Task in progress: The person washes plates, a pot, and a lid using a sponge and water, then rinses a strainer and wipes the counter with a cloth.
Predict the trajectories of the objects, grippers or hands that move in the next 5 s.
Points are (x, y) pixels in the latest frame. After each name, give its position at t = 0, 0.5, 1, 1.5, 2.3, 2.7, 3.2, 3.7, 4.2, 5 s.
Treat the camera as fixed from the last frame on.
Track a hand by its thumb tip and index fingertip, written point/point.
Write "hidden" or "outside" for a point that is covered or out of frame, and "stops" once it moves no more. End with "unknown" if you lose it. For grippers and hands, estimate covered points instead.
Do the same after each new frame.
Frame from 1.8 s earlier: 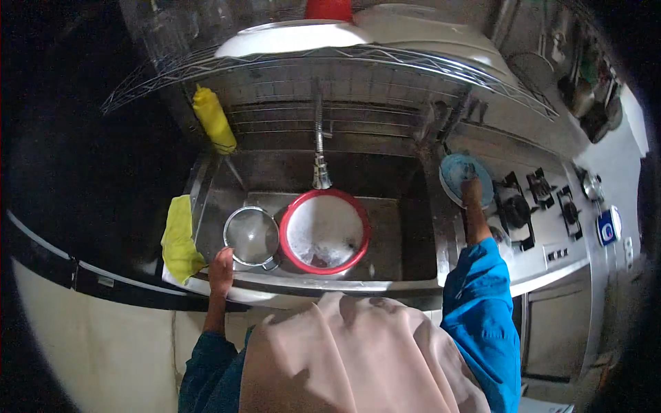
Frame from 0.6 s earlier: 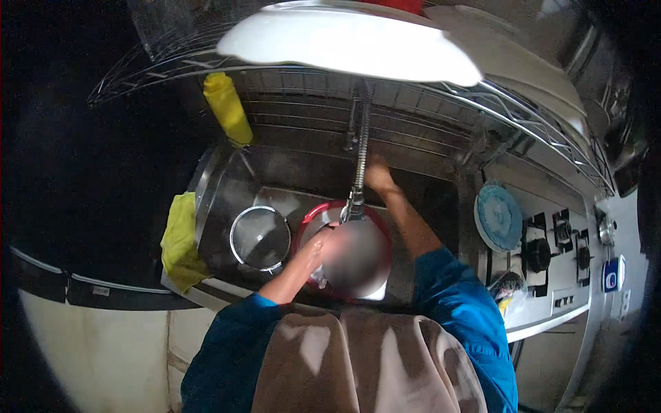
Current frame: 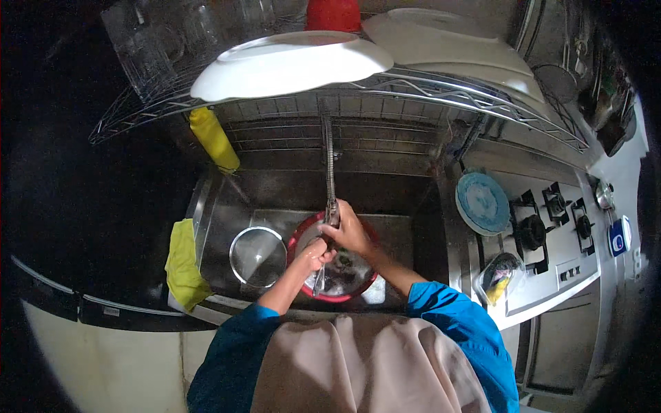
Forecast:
blue glass plate: (483, 202) (483, 202) (483, 202) (483, 202) (479, 199) (440, 224) (326, 249) (343, 241) stops
metal spoons: (321, 271) (320, 246) (332, 250) (330, 251) (328, 252) (330, 239) (340, 170) (482, 153) hidden hidden
left hand: (331, 237)/(337, 244) (322, 239)/(328, 243) (337, 249)/(338, 242) (354, 234)/(353, 235) (347, 233)/(348, 223) (345, 240)/(349, 235) (365, 145)/(388, 130) (479, 139)/(497, 138) (445, 104)/(465, 95) (456, 130)/(450, 107)
right hand: (322, 224)/(331, 205) (322, 230)/(322, 224) (328, 228)/(329, 226) (480, 207)/(493, 196) (504, 214)/(506, 212) (468, 228)/(468, 220) (355, 243)/(359, 226) (358, 241)/(368, 224) (353, 248)/(366, 228) (352, 251)/(363, 229)

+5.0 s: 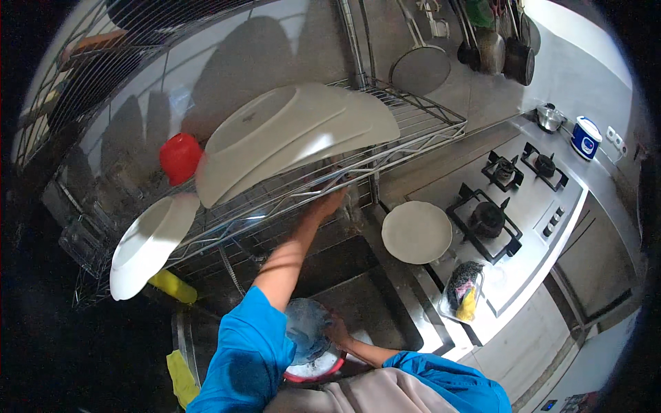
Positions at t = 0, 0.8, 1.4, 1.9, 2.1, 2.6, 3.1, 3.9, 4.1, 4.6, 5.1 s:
blue glass plate: (306, 328) (290, 325) (248, 334) (306, 306) (304, 325) (293, 315) (267, 343) (292, 321) (316, 315) (303, 325) (239, 342)
left hand: (353, 183)/(339, 163) (315, 323)/(306, 306) (228, 345)/(231, 331) (311, 336)/(304, 315) (293, 300)/(291, 289) (281, 335)/(274, 326) (252, 331)/(254, 333) (316, 308)/(309, 290) (308, 331)/(303, 312) (283, 336)/(275, 323) (227, 336)/(226, 328)
right hand: (324, 328)/(324, 305) (331, 310)/(329, 302) (280, 310)/(273, 318) (335, 291)/(331, 287) (330, 302)/(326, 299) (330, 296)/(324, 293) (303, 331)/(297, 325) (327, 295)/(316, 300) (343, 287)/(330, 291) (327, 294)/(311, 300) (281, 317)/(275, 324)

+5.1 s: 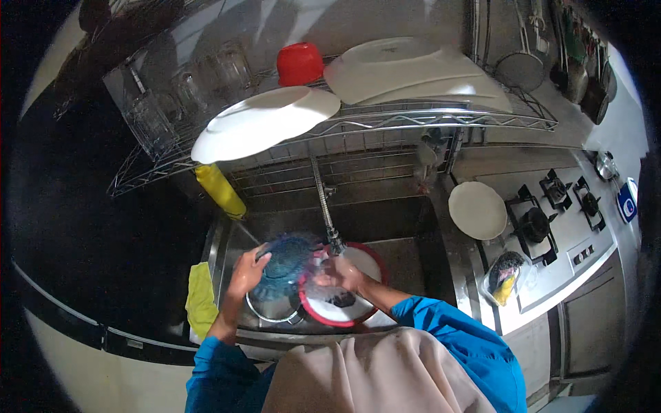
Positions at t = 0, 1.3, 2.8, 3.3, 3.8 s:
blue glass plate: (283, 265) (303, 272) (253, 80) (239, 103) (247, 106)
small round white plate: (478, 211) (481, 211) (367, 279) (353, 273) (362, 271)
left hand: (273, 256)/(273, 248) (286, 255)/(289, 256) (192, 103)/(200, 101) (189, 107)/(197, 106) (159, 181)/(158, 163)
right hand: (329, 253)/(319, 259) (479, 229)/(494, 234) (395, 285)/(396, 278) (385, 276)/(383, 269) (390, 268)/(390, 259)

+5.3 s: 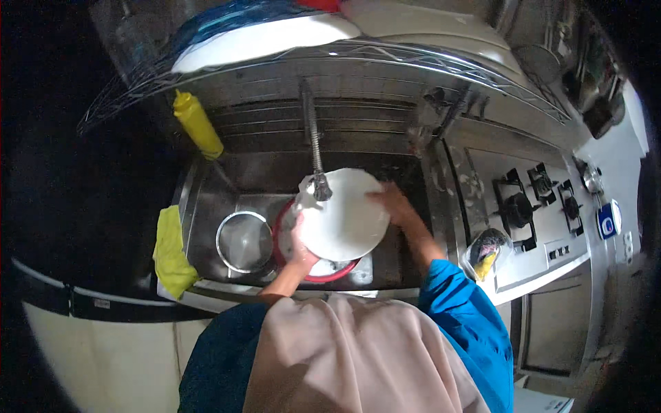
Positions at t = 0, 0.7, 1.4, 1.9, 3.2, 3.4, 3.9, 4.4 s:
small round white plate: (343, 215) (331, 210) (325, 204) (281, 218) (386, 191) (430, 166) outside outside
left hand: (302, 212)/(321, 203) (293, 205)/(308, 203) (291, 206)/(304, 200) (268, 235)/(270, 228) (322, 143)/(330, 148) (293, 135)/(295, 138) (306, 140)/(315, 138) (238, 257)/(238, 256)
right hand: (369, 195)/(370, 184) (337, 244)/(327, 221) (360, 188)/(354, 185) (303, 203)/(291, 209) (423, 197)/(405, 175) (500, 179)/(472, 139) unknown

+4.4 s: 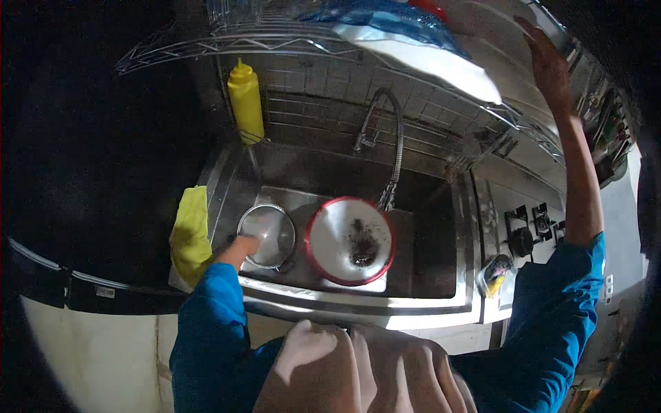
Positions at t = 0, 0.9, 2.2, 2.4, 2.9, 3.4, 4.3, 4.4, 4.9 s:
small round white plate: (494, 36) (475, 54) (484, 55) stops
metal mesh strainer: (266, 235) (290, 231) (365, 241) (391, 248) (373, 232) (356, 240) (350, 215) (335, 207) (332, 176)
left hand: (254, 246)/(254, 245) (269, 246)/(273, 236) (338, 273)/(337, 270) (343, 255)/(346, 246) (338, 240)/(342, 231) (342, 280)/(343, 274) (284, 183)/(295, 185) (273, 185)/(285, 185) (263, 138)/(273, 139)
right hand: (537, 43)/(526, 24) (489, 78)/(495, 43) (438, 302)/(447, 294) stops

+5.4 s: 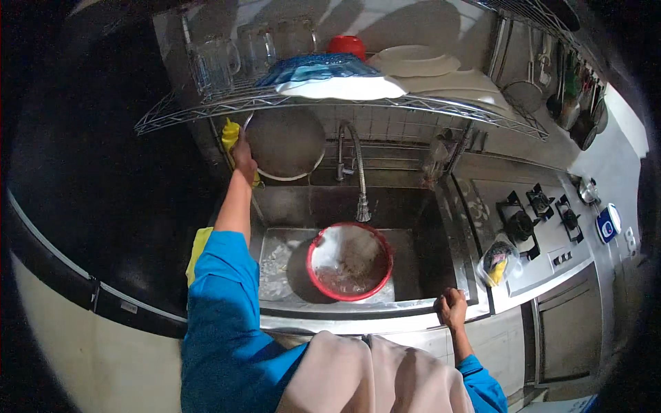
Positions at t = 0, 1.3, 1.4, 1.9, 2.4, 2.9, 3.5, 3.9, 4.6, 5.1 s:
metal mesh strainer: (285, 141) (293, 224) (289, 225) (315, 244) (361, 264) (359, 262) (388, 232) (401, 238) (338, 237) (385, 255)
left hand: (240, 127)/(247, 127) (255, 195)/(258, 200) (253, 197)/(256, 201) (282, 214)/(287, 226) (349, 230)/(348, 236) (360, 220)/(355, 221) (359, 240)/(367, 220) (362, 238)/(369, 221) (339, 245)/(337, 223) (338, 238)/(346, 243)
right hand: (445, 298)/(448, 293) (407, 249)/(407, 237) (398, 239)/(398, 228) (361, 171)/(359, 158) (370, 193)/(365, 197) (378, 233)/(372, 234) (414, 220)/(404, 220) (443, 231)/(424, 228) (347, 208)/(344, 212) (409, 220)/(398, 224)

